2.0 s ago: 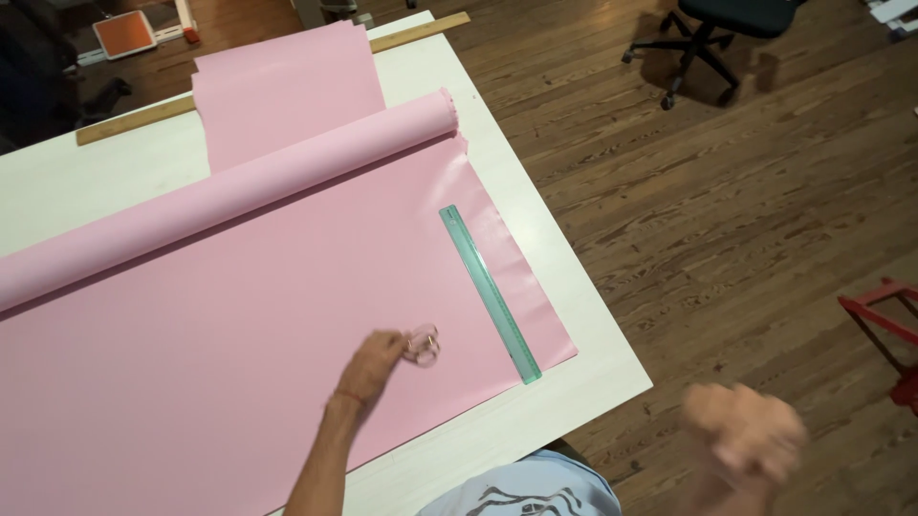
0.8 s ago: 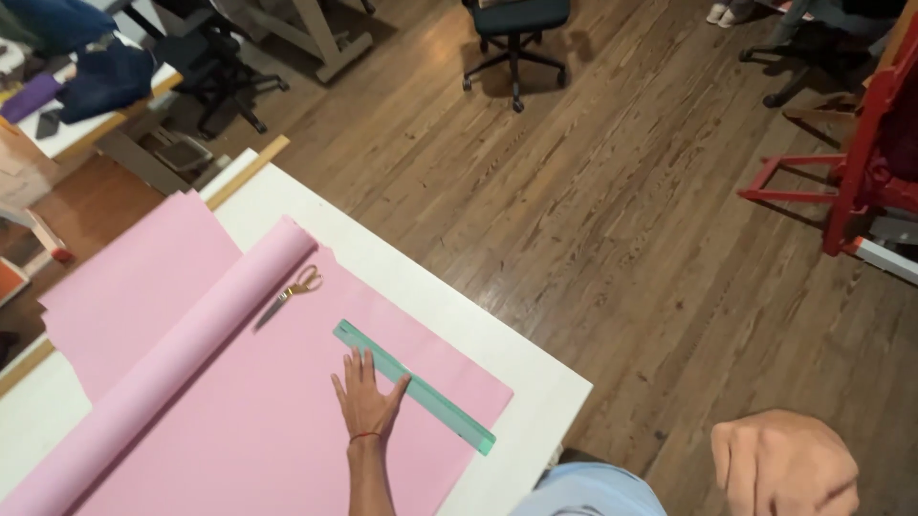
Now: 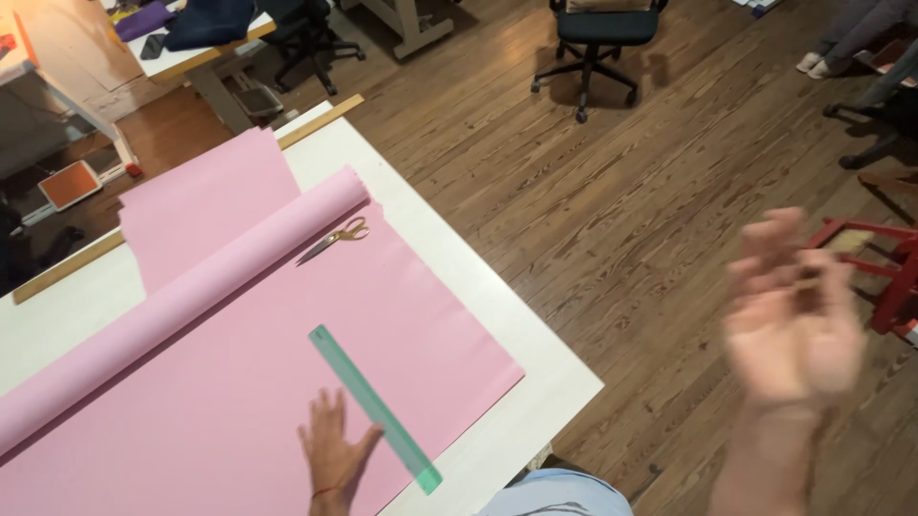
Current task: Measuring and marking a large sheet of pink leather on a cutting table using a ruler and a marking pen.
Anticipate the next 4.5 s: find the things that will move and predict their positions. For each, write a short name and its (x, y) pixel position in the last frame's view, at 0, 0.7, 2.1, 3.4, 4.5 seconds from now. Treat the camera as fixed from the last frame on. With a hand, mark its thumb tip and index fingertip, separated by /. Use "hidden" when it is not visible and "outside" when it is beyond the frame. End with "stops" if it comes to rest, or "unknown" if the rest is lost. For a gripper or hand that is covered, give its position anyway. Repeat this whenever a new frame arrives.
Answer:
green plastic ruler: (374, 409) (381, 399) (363, 401) (361, 347) (353, 343)
marking pen: (806, 284) (781, 399) (410, 441) (434, 393) (470, 350)
left hand: (378, 421)/(329, 387) (384, 442)/(344, 395) (345, 372)/(318, 341) (365, 352)/(328, 310) (363, 356)/(317, 311)
right hand: (842, 263)/(820, 289) (803, 383)/(790, 382) (421, 478)/(416, 437) (431, 435)/(435, 388) (458, 360)/(460, 360)

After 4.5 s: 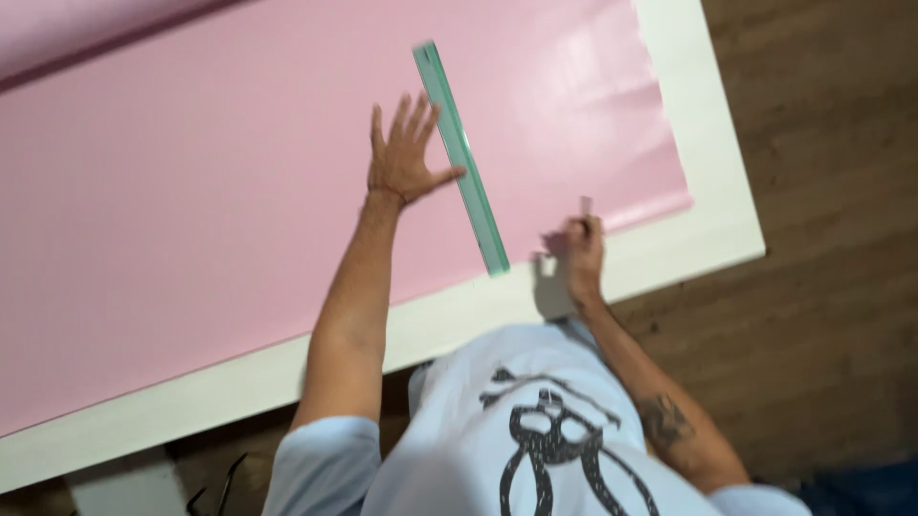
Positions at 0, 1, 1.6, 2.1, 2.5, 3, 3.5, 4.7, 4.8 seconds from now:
green plastic ruler: (460, 158) (415, 138) (409, 128) (408, 128) (410, 132) (417, 143) (420, 168) (425, 177) (426, 178)
marking pen: (587, 219) (416, 47) (412, 42) (414, 46) (413, 44) (473, 71) (595, 190) stops
left hand: (468, 176)/(435, 103) (420, 157)/(396, 90) (415, 153)/(393, 87) (413, 152)/(392, 87) (414, 153)/(393, 91) (420, 158)/(397, 93) (422, 176)/(395, 111) (424, 178)/(400, 125) (425, 177)/(400, 125)
right hand: (571, 223)/(567, 225) (408, 44)/(417, 43) (401, 34)/(413, 40) (403, 34)/(416, 40) (403, 33)/(416, 42) (467, 61)/(481, 69) (589, 173)/(597, 182) (606, 174)/(599, 184) (607, 174)/(599, 183)

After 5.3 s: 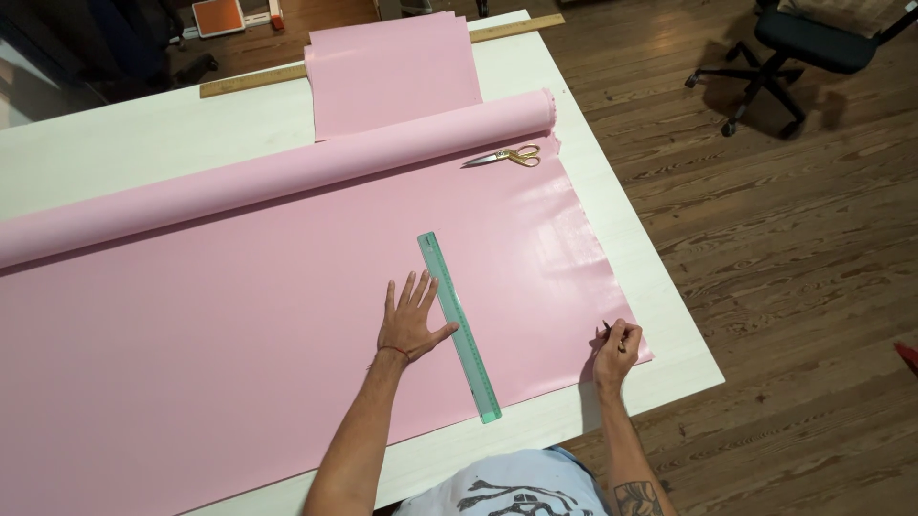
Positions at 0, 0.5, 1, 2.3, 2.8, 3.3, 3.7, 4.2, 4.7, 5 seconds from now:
green plastic ruler: (459, 327) (461, 326) (461, 323) (334, 332) (324, 335) (324, 334) (324, 336) (324, 335) (333, 358) (328, 359)
marking pen: (615, 337) (615, 336) (616, 337) (422, 436) (408, 430) (408, 429) (407, 430) (459, 385) (350, 268) (337, 273)
left hand: (461, 328)/(434, 279) (461, 327)/(436, 278) (463, 325)/(438, 276) (336, 353)/(312, 284) (327, 371)/(309, 287) (329, 372)/(310, 286) (329, 371)/(309, 286) (331, 375)/(308, 293) (333, 392)/(318, 316) (328, 392)/(314, 317)
right hand: (621, 321)/(613, 328) (622, 320)/(613, 326) (624, 322)/(615, 329) (395, 443)/(412, 412) (376, 446)/(402, 410) (374, 440)/(404, 408) (371, 444)/(401, 410) (450, 365)/(446, 354) (339, 261)/(348, 266) (329, 263)/(340, 271)

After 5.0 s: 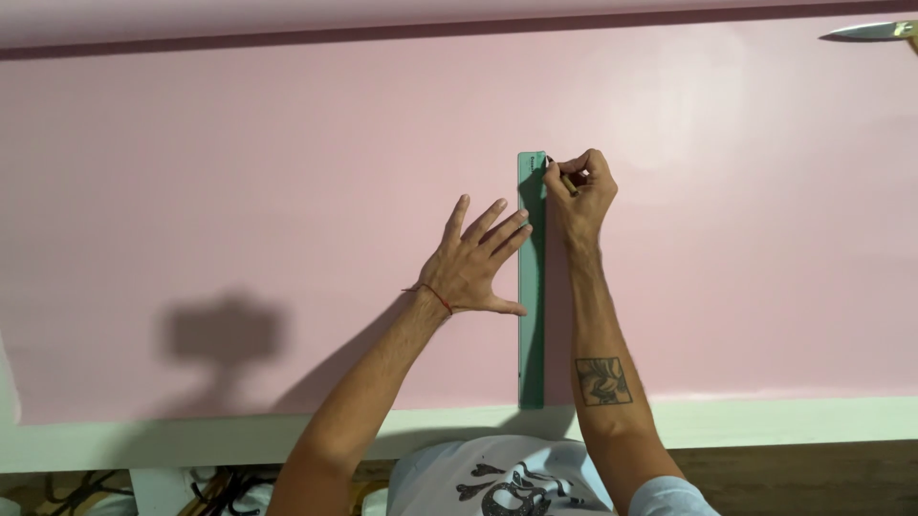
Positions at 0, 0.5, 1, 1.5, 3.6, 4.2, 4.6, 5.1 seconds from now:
green plastic ruler: (532, 280) (531, 275) (532, 272) (533, 280) (651, 433) (651, 433) (651, 433) (559, 330)
marking pen: (564, 178) (563, 177) (565, 174) (582, 177) hidden hidden hidden outside
right hand: (555, 161)/(570, 176) (554, 158)/(569, 174) (559, 151)/(575, 171) (575, 159)/(582, 170) unknown

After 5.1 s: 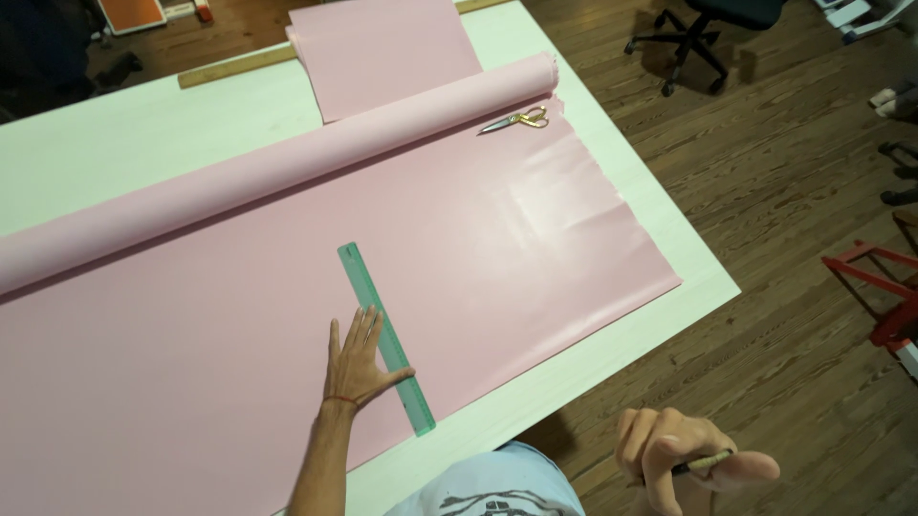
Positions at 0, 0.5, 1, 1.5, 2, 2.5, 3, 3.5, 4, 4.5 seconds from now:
green plastic ruler: (386, 338) (339, 362) (279, 372) (264, 335) (265, 330) (266, 330) (264, 330) (269, 347) (266, 331) (270, 323)
marking pen: (701, 463) (598, 457) (390, 425) (385, 411) (385, 410) (387, 410) (450, 373) (349, 271) (306, 248) (301, 252)
left hand: (418, 375)/(378, 312) (378, 397)/(338, 332) (318, 403)/(279, 330) (313, 372)/(280, 297) (314, 373)/(282, 294) (315, 374)/(283, 293) (317, 375)/(284, 297) (321, 396)/(290, 320) stops
right hand: (782, 451)/(672, 425) (635, 447)/(553, 423) (359, 442)/(361, 405) (358, 419)/(375, 405) (353, 417)/(379, 412) (353, 418)/(382, 410) (471, 358)/(447, 353) (338, 267)/(345, 265) (294, 241)/(304, 248) (288, 240)/(300, 249)

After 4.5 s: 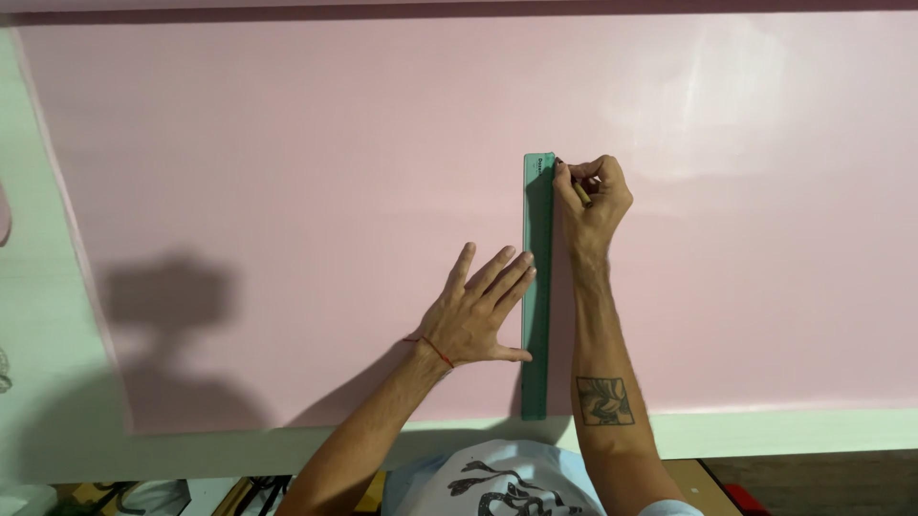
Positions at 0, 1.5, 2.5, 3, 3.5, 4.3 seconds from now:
green plastic ruler: (536, 287) (532, 306) (545, 296) (486, 293) (391, 306) (489, 270)
marking pen: (577, 186) (615, 335) hidden hidden hidden (538, 409)
left hand: (531, 368)/(530, 269) (527, 374)/(526, 275) (546, 344)/(522, 281) (515, 325)/(460, 278) (413, 339)/(367, 264) (494, 318)/(483, 222)
right hand: (564, 161)/(577, 182) (602, 316)/(610, 320) (613, 408)/(609, 376) (643, 406)/(627, 380) (599, 407)/(603, 395) (503, 402)/(532, 391)

